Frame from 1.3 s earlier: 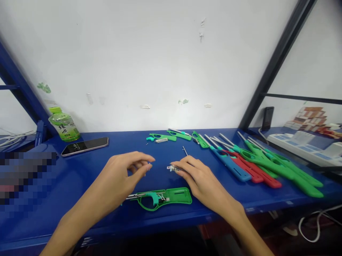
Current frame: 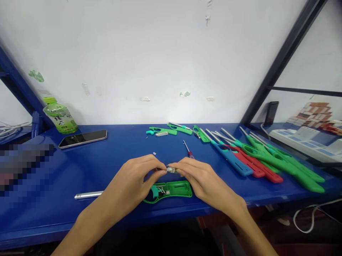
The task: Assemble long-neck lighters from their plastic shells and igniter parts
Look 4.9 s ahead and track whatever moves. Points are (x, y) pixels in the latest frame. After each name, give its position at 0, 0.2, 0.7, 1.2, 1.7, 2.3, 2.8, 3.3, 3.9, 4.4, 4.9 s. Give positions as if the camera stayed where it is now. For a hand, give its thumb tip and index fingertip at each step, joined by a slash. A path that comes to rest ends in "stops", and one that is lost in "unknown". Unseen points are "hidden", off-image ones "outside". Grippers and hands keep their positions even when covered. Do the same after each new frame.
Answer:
green long-neck lighter body: (158, 192) (158, 192) (158, 192) (158, 192) (164, 191) (166, 191) (167, 191) (173, 187) (172, 188) (174, 187) (168, 188)
clear lighter gas tank with valve: (172, 170) (174, 170) (176, 169) (178, 171) stops
left hand: (165, 169)/(167, 175) (166, 169)/(168, 175) (168, 171)/(169, 176) (166, 174)/(168, 179) (160, 182)/(162, 188) (145, 188)/(159, 187) (151, 185)/(158, 189) (152, 179)/(159, 185) (153, 181)/(158, 188) (153, 181)/(159, 186) (153, 177)/(160, 185)
right hand: (181, 171)/(167, 170) (181, 169)/(168, 172) (177, 171)/(168, 165) (179, 170)/(171, 162) (175, 178)/(167, 166) (175, 177)/(167, 165) (175, 177)/(167, 166) (175, 176)/(168, 166) (175, 175)/(169, 168) (175, 175)/(168, 168) (175, 175)/(168, 165)

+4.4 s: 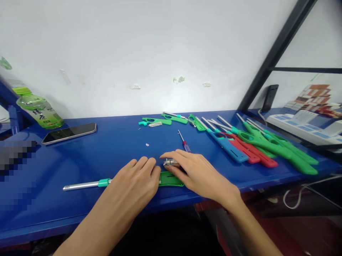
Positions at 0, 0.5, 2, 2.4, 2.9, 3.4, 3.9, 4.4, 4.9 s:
green long-neck lighter body: (163, 179) (157, 180) (151, 188) stops
clear lighter gas tank with valve: (172, 163) (170, 163) (164, 175) stops
left hand: (144, 174)/(152, 178) (144, 169)/(153, 176) (149, 178)/(154, 178) stops
right hand: (168, 166)/(160, 160) (167, 167)/(160, 156) (160, 183)/(159, 175) (160, 182)/(159, 174) (160, 182)/(158, 175) stops

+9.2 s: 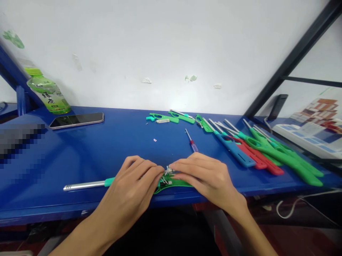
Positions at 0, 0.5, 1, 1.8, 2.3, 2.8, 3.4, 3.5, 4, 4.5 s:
clear lighter gas tank with valve: (171, 171) (171, 172) (171, 172) (175, 171) (177, 173) (177, 176) (177, 177) stops
left hand: (159, 174)/(165, 173) (159, 175)/(165, 174) (159, 175)/(165, 174) (150, 178)/(157, 168) (151, 183)/(158, 176) (147, 189)/(160, 181) (139, 186)/(162, 174) (137, 185)/(163, 175) (133, 188)/(163, 177) (132, 187)/(162, 177)
right hand: (175, 177)/(170, 169) (176, 178)/(170, 170) (175, 178)/(169, 170) (173, 177)/(169, 170) (174, 178)/(170, 173) (175, 179)/(167, 175) (178, 180)/(167, 177) (178, 180)/(168, 177) (177, 181)/(168, 176) (182, 171)/(171, 166)

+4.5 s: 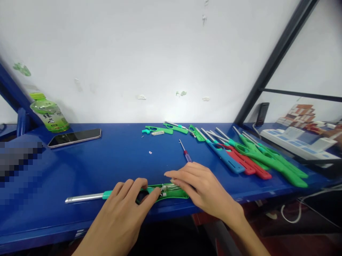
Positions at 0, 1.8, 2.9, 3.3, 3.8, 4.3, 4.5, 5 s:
green long-neck lighter body: (154, 192) (145, 189) (139, 192) (139, 192) (141, 191) (142, 191) (143, 191) (142, 184)
green plastic shell cover: (177, 128) (181, 130) (161, 184) (159, 187) (159, 186) (161, 187) (160, 187) (159, 180)
left hand: (128, 199)/(158, 188) (127, 184)/(144, 178) (127, 189)/(137, 172) (128, 190)/(138, 180) (130, 188)/(140, 180) (125, 185)/(141, 183) (127, 184)/(137, 187) (121, 181)/(136, 169)
right hand: (175, 181)/(165, 176) (175, 129)/(176, 125) (168, 195)/(164, 185) (167, 195)/(162, 186) (167, 193)/(159, 183) (169, 190)/(158, 178) (171, 191)/(160, 179) (162, 187)/(160, 184)

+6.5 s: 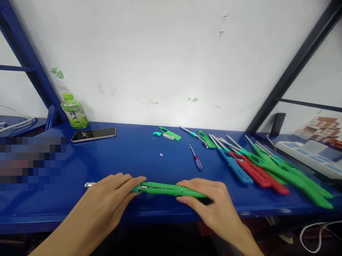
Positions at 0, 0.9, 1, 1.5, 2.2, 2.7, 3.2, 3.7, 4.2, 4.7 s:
green long-neck lighter body: (155, 189) (155, 192) (155, 192) (156, 193) (157, 193) (156, 193) (160, 200) (162, 202) (163, 198) (163, 197)
green plastic shell cover: (174, 187) (173, 188) (174, 188) (174, 189) (177, 188) (177, 189) (173, 196) (172, 197) (174, 194) (175, 193)
left hand: (137, 190)/(146, 178) (142, 193)/(150, 181) (141, 192)/(150, 182) (143, 199)/(150, 183) (138, 199)/(148, 183) (132, 198)/(147, 184) (145, 199)/(157, 192) (148, 201)/(160, 197) (152, 200)/(160, 185) (153, 199)/(159, 192)
right hand: (177, 196)/(174, 190) (179, 197)/(176, 188) (179, 197)/(176, 188) (180, 197)/(176, 187) (186, 194)/(181, 184) (187, 194)/(180, 186) (171, 205)/(169, 191) (173, 204)/(169, 191) (173, 200)/(171, 188) (174, 201)/(171, 189)

